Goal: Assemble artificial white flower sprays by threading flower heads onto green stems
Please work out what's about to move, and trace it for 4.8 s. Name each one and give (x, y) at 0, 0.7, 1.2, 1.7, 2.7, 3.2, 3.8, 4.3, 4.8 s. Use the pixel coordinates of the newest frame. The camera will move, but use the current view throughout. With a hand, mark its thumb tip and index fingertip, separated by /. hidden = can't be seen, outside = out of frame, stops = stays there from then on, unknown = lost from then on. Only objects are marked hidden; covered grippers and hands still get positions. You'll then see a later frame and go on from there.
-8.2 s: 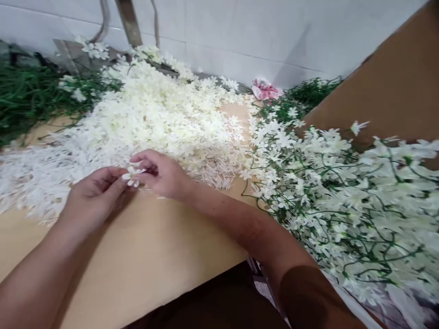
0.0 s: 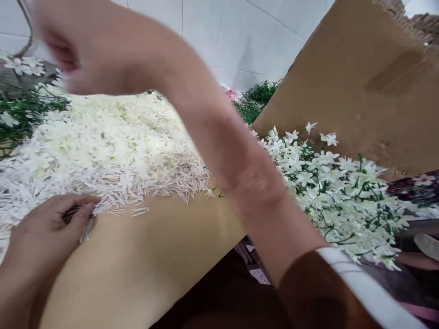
white flower head: hidden hidden hidden hidden (100, 193) (106, 195) (115, 193) (112, 197) (117, 197)
green stem with white flowers: hidden hidden hidden hidden hidden (220, 177) (220, 177) (203, 173) (199, 164)
short bent green stem: hidden hidden hidden hidden hidden (249, 196) (256, 196) (194, 157) (196, 159)

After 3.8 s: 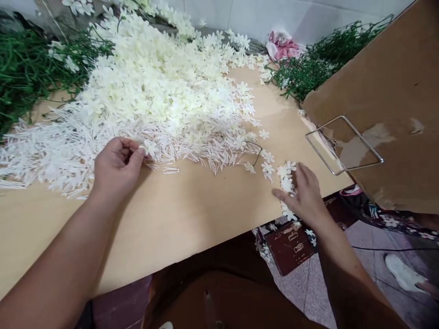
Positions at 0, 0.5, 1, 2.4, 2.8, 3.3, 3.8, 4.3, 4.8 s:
white flower head: (148, 148) (146, 151) (150, 152) (155, 145) (157, 149) (156, 150) (157, 152) (154, 153) (159, 153)
green stem with white flowers: (254, 153) (236, 143) (233, 133) (233, 133) (233, 133) (233, 133) (238, 128) (273, 120) (305, 133)
short bent green stem: (292, 183) (228, 124) (230, 126) (218, 107) (216, 105) (261, 73) hidden hidden hidden
left hand: (142, 152)/(137, 149) (144, 153)/(140, 151) (148, 154)/(144, 154) (153, 149)/(150, 151) (154, 151)/(149, 152) (152, 152)/(148, 153) (154, 154)/(150, 155) (150, 155)/(146, 155) (154, 156)/(150, 157)
right hand: (275, 186)/(296, 156) (232, 144)/(247, 116) (287, 186)/(305, 167) (234, 94)/(239, 90) (229, 109)/(230, 110) (279, 81)/(285, 77) (249, 116)/(246, 109) (269, 102)/(268, 103) (305, 117)/(310, 112)

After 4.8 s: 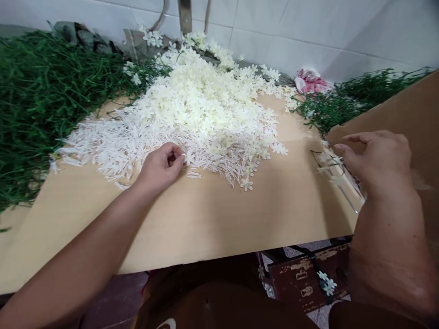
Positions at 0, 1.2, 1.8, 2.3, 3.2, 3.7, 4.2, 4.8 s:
right hand: (329, 149)/(335, 144) (200, 161)/(198, 163) (200, 157)/(202, 156) (198, 183)/(192, 188) (190, 157)/(192, 156) (191, 157)/(191, 159) (191, 160)/(191, 164) (190, 157)/(196, 152)

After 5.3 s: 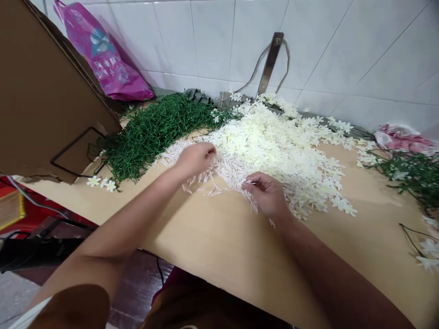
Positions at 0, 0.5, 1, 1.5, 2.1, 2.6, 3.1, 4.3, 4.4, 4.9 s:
white flower head: (245, 185) (239, 188) (236, 190) (249, 181) (254, 175) (250, 176) (246, 182) stops
branched green stem: hidden hidden (202, 134) (206, 134) (230, 192) (229, 194) (228, 198) (233, 198) stops
left hand: (213, 156)/(214, 158) (202, 136)/(199, 136) (198, 135)/(197, 134) (205, 130)/(209, 128) (243, 173)/(241, 179) (244, 173)/(240, 181) (248, 177)/(239, 182) (246, 174)/(240, 181) stops
right hand: (241, 185)/(246, 185) (237, 189)/(240, 191) (235, 191)/(238, 193) (244, 183)/(249, 183) (254, 174)/(256, 175) (249, 176)/(253, 178) (242, 183)/(251, 184) stops

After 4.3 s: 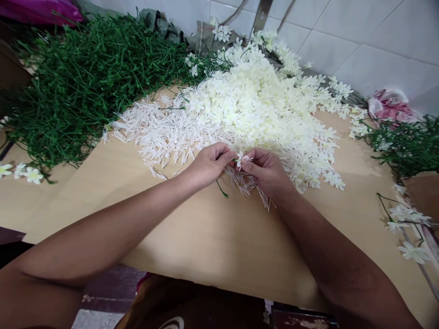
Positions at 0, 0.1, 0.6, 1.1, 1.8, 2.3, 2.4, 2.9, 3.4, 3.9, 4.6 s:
white flower head: (240, 159) (240, 160) (240, 160) (238, 168) (239, 167) (238, 164) (240, 162) (239, 167) (266, 160) hidden hidden
branched green stem: (220, 184) (220, 184) (221, 184) (219, 185) (219, 187) (221, 187) (221, 186) (213, 190) (244, 160) (192, 112) (213, 163)
left hand: (237, 152)/(230, 162) (235, 153)/(229, 163) (233, 153)/(229, 161) (234, 155)/(228, 163) (236, 159)/(228, 166) (233, 158)/(229, 165) (236, 157)/(231, 165) (239, 164)/(230, 171) (233, 163)/(238, 164) (194, 110)/(199, 110) (229, 135)/(227, 132)
right hand: (239, 163)/(244, 166) (238, 164)/(245, 165) (235, 163)/(246, 165) (237, 166)/(242, 174) (235, 169)/(243, 174) (230, 168)/(243, 168) (232, 168)/(245, 166) (231, 173)/(246, 169) (265, 156)/(272, 158) (210, 174)/(206, 178) (279, 121)/(285, 126)

